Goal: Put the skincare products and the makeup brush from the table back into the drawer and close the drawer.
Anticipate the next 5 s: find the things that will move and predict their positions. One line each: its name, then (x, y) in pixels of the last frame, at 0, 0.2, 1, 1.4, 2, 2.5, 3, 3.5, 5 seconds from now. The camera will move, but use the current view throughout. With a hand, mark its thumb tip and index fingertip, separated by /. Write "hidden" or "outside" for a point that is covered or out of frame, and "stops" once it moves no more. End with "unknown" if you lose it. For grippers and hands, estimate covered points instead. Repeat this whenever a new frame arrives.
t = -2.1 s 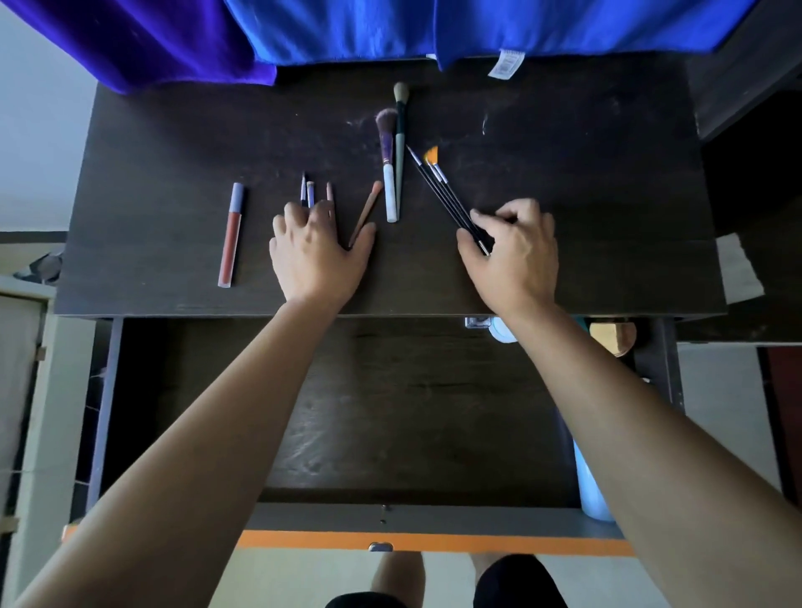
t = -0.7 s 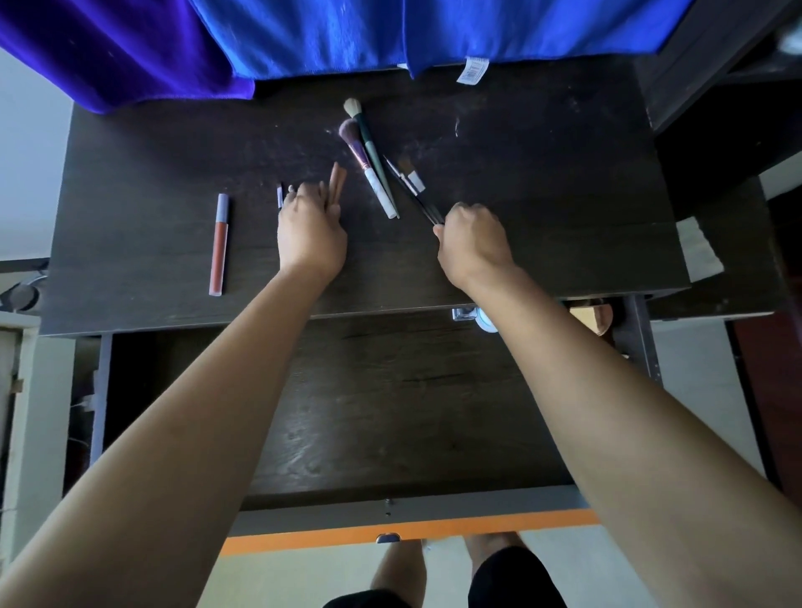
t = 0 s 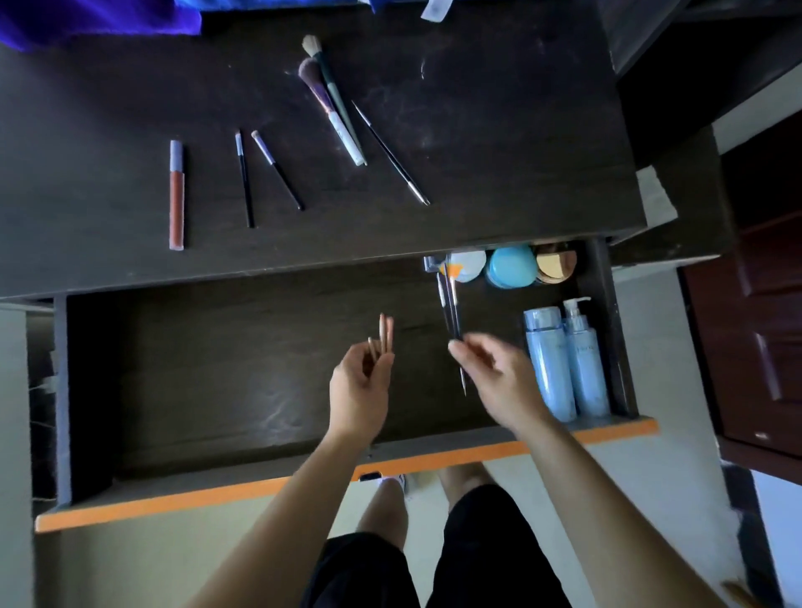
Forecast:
bunch of small pink brushes: (383, 345) (408, 369) (460, 374) (435, 380) (422, 396) stops
bunch of black brushes with orange fan brush: (452, 320) (485, 365) (493, 361) (493, 361) (495, 366) (509, 365) stops
thin black liner brushes: (391, 154) (391, 154) (391, 154) (391, 154) (391, 154) (391, 154) (387, 141) (387, 144) (476, 344)
pair of black brushes with silver ferrules: (261, 176) (261, 176) (261, 176) (261, 176) (261, 176) (261, 176) (263, 164) (281, 182) (385, 366)
left hand: (385, 355)/(385, 368) (410, 377)/(412, 389) (470, 380)/(438, 365) (445, 391)/(425, 383) (397, 402)/(354, 363) (286, 266)/(230, 213) (284, 160)/(238, 170) (276, 188)/(257, 179) (392, 366)/(389, 365)
right hand: (454, 345)/(456, 350) (479, 373)/(484, 375) (492, 382)/(502, 374) (491, 384)/(503, 379) (488, 388)/(510, 383) (409, 244)/(441, 198) (399, 167)/(406, 153) (401, 164)/(409, 168) (488, 350)/(493, 357)

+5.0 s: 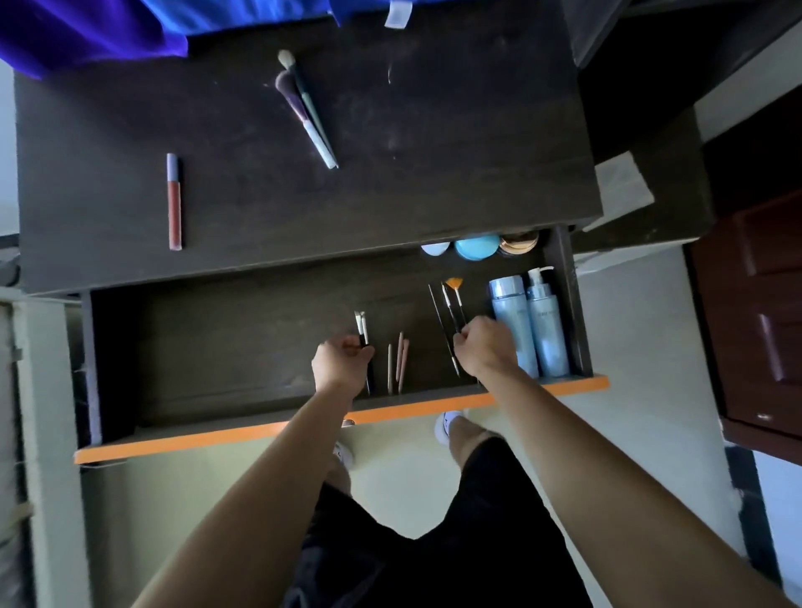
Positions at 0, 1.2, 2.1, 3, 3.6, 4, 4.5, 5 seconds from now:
thin black liner brushes: (446, 328) (448, 339) hidden hidden (464, 347) stops
pair of black brushes with silver ferrules: (365, 349) (338, 370) stops
pair of large fluffy makeup brushes: (307, 113) (307, 113) (307, 113) (328, 188) (272, 303) (257, 363) (260, 367) (248, 373)
red lip gloss tube: (174, 202) (174, 202) (174, 202) (171, 194) (154, 303) (188, 359) (197, 369) (170, 386)
left hand: (370, 348)/(368, 348) (335, 384)/(328, 375) (253, 231)/(228, 200) (203, 214)/(156, 181) (148, 332)/(134, 298) (183, 377)/(176, 351) (198, 379)/(180, 359) (170, 397)/(159, 374)
right hand: (460, 333)/(467, 340) (457, 369)/(457, 377) (313, 143)/(345, 125) (315, 202)/(336, 199) (258, 310)/(273, 316) (247, 363)/(262, 377) (252, 379)/(282, 353) (249, 390)/(264, 372)

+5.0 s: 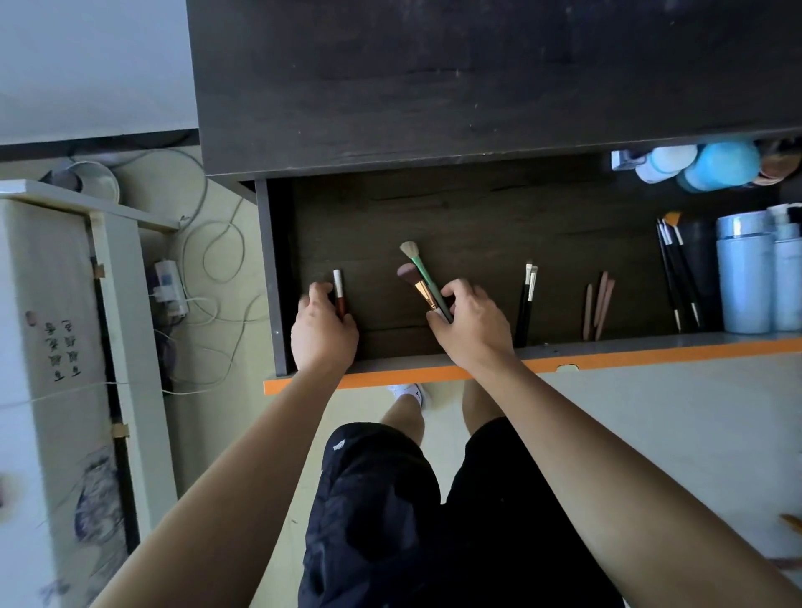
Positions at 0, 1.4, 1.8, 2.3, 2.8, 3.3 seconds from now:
dark drawer with orange front: (545, 257) (545, 257) (545, 257) (545, 257) (561, 208) (554, 195)
red lip gloss tube: (340, 303) hidden (355, 365) (355, 365) (355, 365) hidden
left hand: (343, 314)/(327, 289) (412, 329)/(386, 297) (532, 376)/(497, 333) (551, 408)/(521, 361) (551, 339)/(526, 295) (538, 322)/(510, 296)
right hand: (432, 312)/(445, 294) (487, 309)/(499, 295) (621, 357)/(628, 330) (634, 396)/(650, 353) (633, 326)/(651, 282) (622, 306)/(628, 288)

